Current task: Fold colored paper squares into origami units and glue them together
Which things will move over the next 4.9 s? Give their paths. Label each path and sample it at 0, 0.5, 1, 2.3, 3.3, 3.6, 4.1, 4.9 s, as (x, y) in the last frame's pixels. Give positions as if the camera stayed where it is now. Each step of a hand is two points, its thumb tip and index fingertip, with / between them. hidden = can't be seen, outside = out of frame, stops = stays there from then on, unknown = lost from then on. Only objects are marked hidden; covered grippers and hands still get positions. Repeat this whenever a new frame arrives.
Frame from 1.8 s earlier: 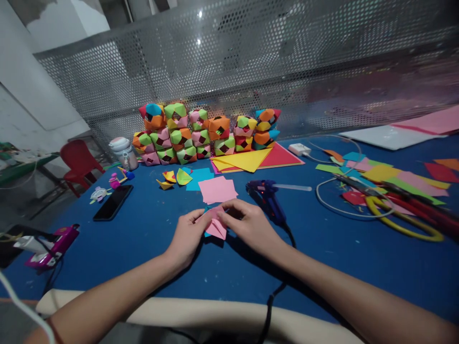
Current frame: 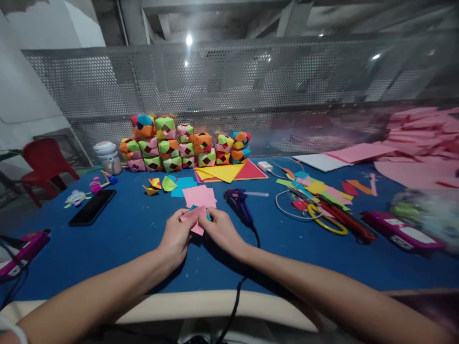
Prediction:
pink and blue origami unit: (197, 220) (192, 219) (191, 221) (202, 227) (203, 230) (203, 231) (207, 234) (209, 234)
blue hot glue gun: (237, 197) (237, 197) (237, 197) (237, 197) (237, 197) (238, 198) (234, 208) (225, 210)
left hand: (202, 214)/(196, 214) (195, 218)/(191, 217) (193, 217)/(190, 217) (204, 221)/(203, 220) (203, 228)/(202, 224) (201, 230)/(198, 221) (206, 231)/(199, 227) (211, 225)/(207, 227)
right hand: (200, 214)/(205, 225) (241, 213)/(247, 212) (236, 211)/(248, 216) (225, 223)/(226, 228) (241, 215)/(251, 222) (231, 204)/(234, 207) (223, 217)/(224, 219) (218, 220)/(222, 227)

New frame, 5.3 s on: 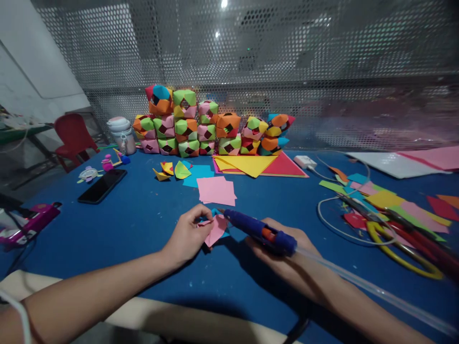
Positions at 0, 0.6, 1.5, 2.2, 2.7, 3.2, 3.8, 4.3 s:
blue hot glue gun: (263, 232) (254, 236) (254, 236) (257, 234) (274, 212) (273, 202) stops
left hand: (218, 222)/(212, 223) (212, 225)/(214, 227) (208, 226)/(213, 228) (206, 227)/(213, 228) (206, 224)/(210, 226) (208, 220)/(202, 217) (219, 225)/(215, 219) (223, 227)/(219, 221)
right hand: (252, 241)/(259, 245) (251, 246)/(258, 251) (255, 244)/(262, 249) (257, 243)/(264, 250) (259, 223)/(266, 232) unknown

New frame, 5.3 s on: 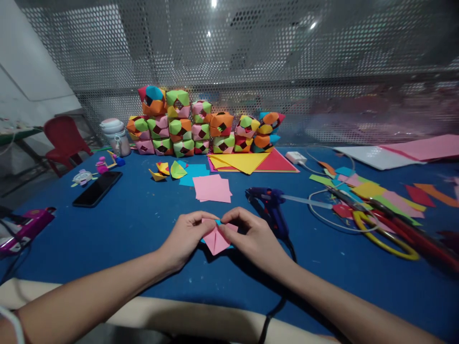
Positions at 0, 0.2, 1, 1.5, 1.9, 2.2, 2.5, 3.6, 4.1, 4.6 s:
pink and blue origami unit: (217, 238) (218, 239) (220, 248) (217, 230) (216, 236) (216, 236) (215, 238) (212, 226) stops
blue hot glue gun: (266, 197) (266, 197) (266, 197) (266, 197) (266, 197) (266, 197) (266, 197) (265, 197) (275, 208) (254, 233)
left hand: (216, 223)/(221, 223) (218, 226)/(223, 225) (212, 233)/(214, 236) (210, 229)/(204, 229) (216, 226)/(226, 230) (217, 226)/(226, 229) (219, 229)/(225, 228) (212, 212)/(213, 214) (213, 212)/(214, 218) (213, 214)/(216, 218)
right hand: (223, 226)/(223, 226) (225, 227)/(223, 226) (223, 235)/(213, 220) (225, 221)/(224, 228) (223, 225)/(226, 235) (223, 224)/(225, 236) (224, 227)/(224, 238) (261, 206)/(265, 213) (264, 223)/(264, 227) (248, 242)/(256, 249)

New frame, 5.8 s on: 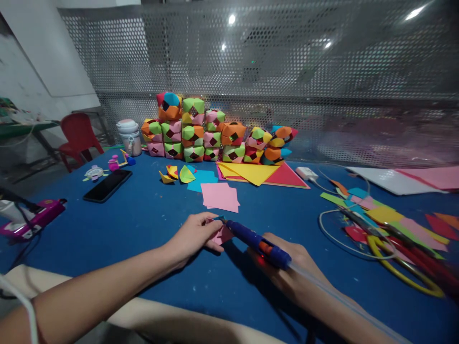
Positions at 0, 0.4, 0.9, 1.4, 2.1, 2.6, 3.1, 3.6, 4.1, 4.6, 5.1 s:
pink and blue origami unit: (222, 235) (222, 235) (221, 232) (222, 230) (222, 231) (224, 240) (225, 245) (225, 248) (225, 253) (229, 240) (227, 238)
blue hot glue gun: (260, 244) (262, 244) (264, 244) (285, 230) (289, 216) stops
left hand: (226, 223)/(226, 228) (226, 222)/(227, 226) (224, 220)/(224, 224) (222, 216)/(220, 223) (220, 218)/(221, 223) (226, 227)/(229, 228) (227, 228)/(230, 233) (230, 230)/(228, 235) (226, 232)/(230, 241) (218, 229)/(218, 236) (225, 227)/(229, 236)
right hand: (256, 252)/(261, 262) (257, 252)/(265, 263) (259, 252)/(265, 263) (270, 239)/(273, 253) (306, 248)/(330, 270) (228, 227)/(228, 232) (235, 233)/(228, 235) (236, 235)/(229, 241) (233, 237)/(227, 241) (234, 232)/(229, 224) (233, 233)/(227, 226)

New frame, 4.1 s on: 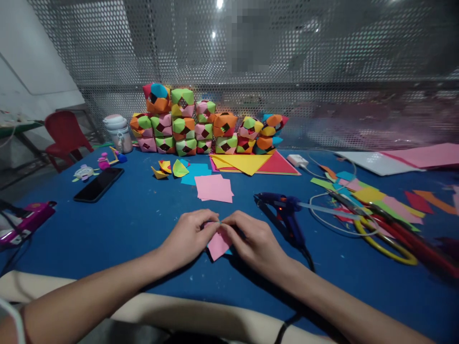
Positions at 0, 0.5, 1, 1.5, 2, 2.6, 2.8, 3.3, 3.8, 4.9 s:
pink and blue origami unit: (219, 244) (222, 231) (221, 229) (223, 234) (221, 233) (222, 230) (222, 229) (223, 232) (222, 231) (213, 225)
left hand: (219, 224)/(223, 231) (211, 220)/(212, 228) (218, 218)/(223, 226) (225, 231)/(228, 224) (219, 224)/(220, 213) (228, 232)/(217, 197) (231, 238)/(222, 204) (218, 220)/(214, 219) (222, 224)/(219, 215) (219, 217)/(219, 214)
right hand: (226, 227)/(221, 232) (227, 222)/(222, 215) (226, 224)/(220, 217) (229, 223)/(223, 226) (224, 225)/(219, 224) (229, 222)/(224, 225) (230, 221)/(225, 223) (229, 222)/(224, 224) (229, 219)/(226, 224) (290, 221)/(297, 222)

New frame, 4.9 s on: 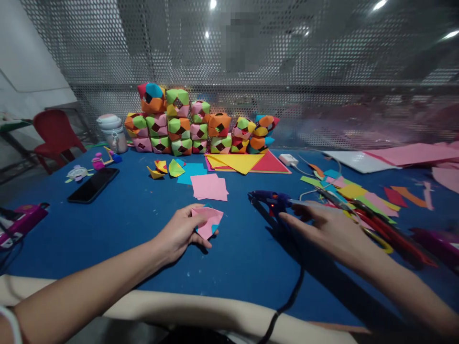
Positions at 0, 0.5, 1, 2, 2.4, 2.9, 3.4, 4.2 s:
pink and blue origami unit: (209, 223) (206, 224) (204, 229) (204, 229) (204, 229) (207, 225) (207, 225) (207, 234)
blue hot glue gun: (272, 201) (270, 201) (249, 233) (242, 236) (243, 237) (262, 223) (264, 218) (266, 210)
right hand: (281, 217)/(288, 218) (264, 213)/(270, 223) (244, 246)/(249, 252) (244, 245)/(244, 248) (246, 247)/(245, 248) (252, 234)/(251, 244) unknown

